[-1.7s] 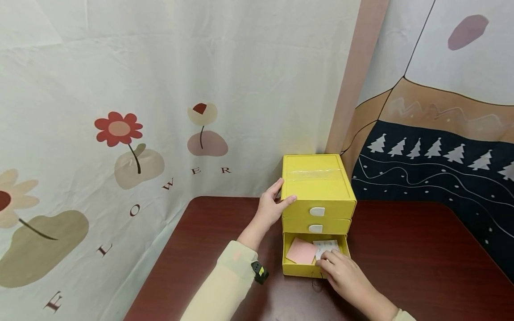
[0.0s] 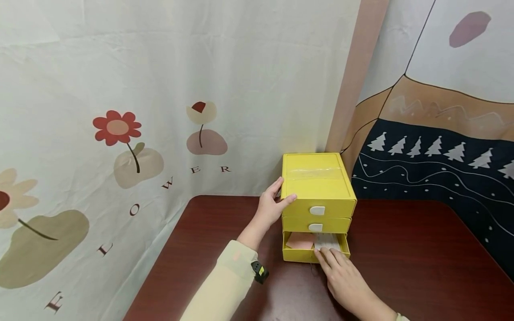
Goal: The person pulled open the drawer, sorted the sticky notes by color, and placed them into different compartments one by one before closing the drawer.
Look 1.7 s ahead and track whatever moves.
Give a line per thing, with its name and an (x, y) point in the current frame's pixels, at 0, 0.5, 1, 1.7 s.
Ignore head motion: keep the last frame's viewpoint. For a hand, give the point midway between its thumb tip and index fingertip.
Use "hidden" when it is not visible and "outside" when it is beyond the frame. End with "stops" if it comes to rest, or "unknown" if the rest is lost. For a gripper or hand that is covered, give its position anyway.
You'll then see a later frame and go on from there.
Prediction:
yellow plastic drawer: (312, 251) (312, 247) (312, 242) (312, 239)
right hand: (315, 261) (314, 254) (313, 249) (312, 248)

